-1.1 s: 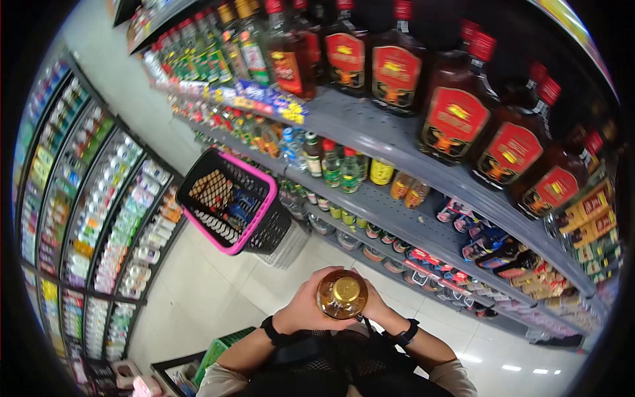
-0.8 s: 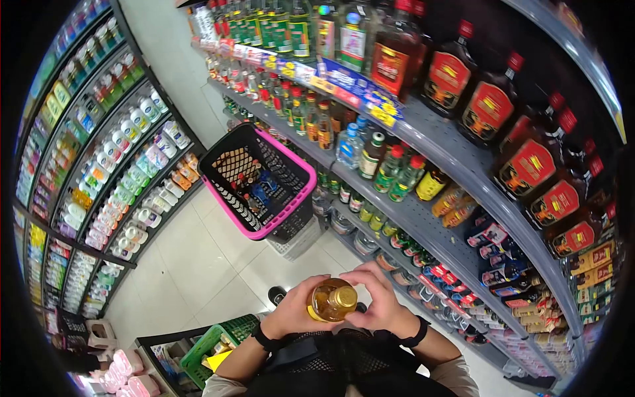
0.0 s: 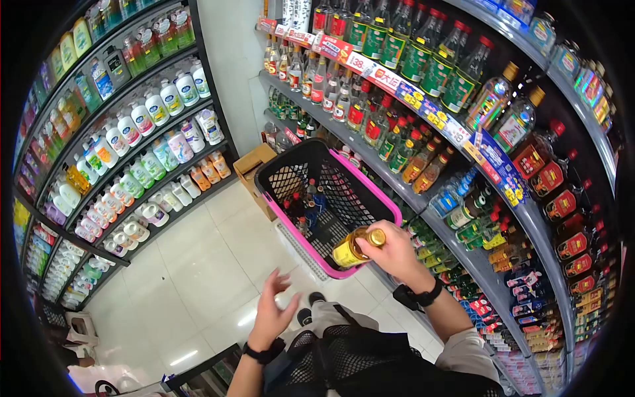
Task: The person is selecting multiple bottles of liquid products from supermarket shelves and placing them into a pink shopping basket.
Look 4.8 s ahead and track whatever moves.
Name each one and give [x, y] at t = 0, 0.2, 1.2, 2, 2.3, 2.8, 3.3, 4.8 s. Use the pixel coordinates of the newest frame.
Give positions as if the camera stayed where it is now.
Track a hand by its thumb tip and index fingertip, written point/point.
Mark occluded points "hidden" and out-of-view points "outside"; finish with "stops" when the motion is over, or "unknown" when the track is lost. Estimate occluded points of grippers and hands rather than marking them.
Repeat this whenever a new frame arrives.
amber bottle with yellow label and gold cap: [355, 248] [330, 212] [302, 120] [252, 114] [252, 114] hidden hidden hidden
left hand: [300, 297]/[278, 270] [257, 310]/[246, 298] [195, 289]/[196, 288] unknown
right hand: [359, 242]/[372, 234] [338, 217]/[349, 213] [309, 224]/[323, 223] unknown

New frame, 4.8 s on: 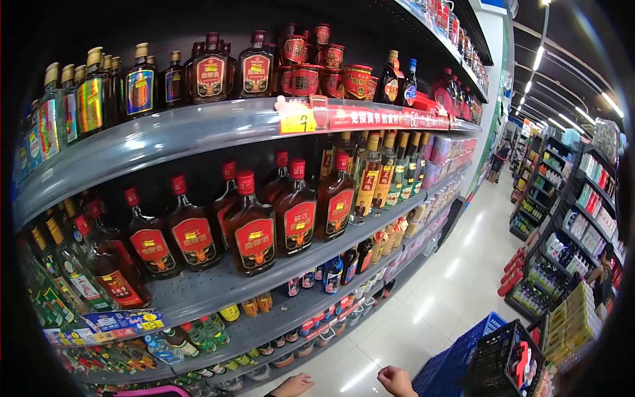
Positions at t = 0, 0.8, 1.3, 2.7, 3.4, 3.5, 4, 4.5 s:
tall clear bottle with orange label and red-topped gold cap: [366, 181] [366, 181] [357, 184] [409, 240] [420, 273] [419, 284] [393, 382] outside
left hand: [311, 385]/[307, 377] [411, 198]/[412, 182] [402, 162]/[397, 143] [465, 201]/[464, 198] [465, 257]/[439, 240] [467, 266]/[436, 248] [463, 383]/[426, 392] unknown
right hand: [379, 377]/[381, 376] [435, 301]/[435, 300] [444, 277]/[443, 277] [441, 280]/[440, 279] [454, 294]/[420, 273] [450, 302]/[417, 283] [455, 369]/[404, 372] unknown

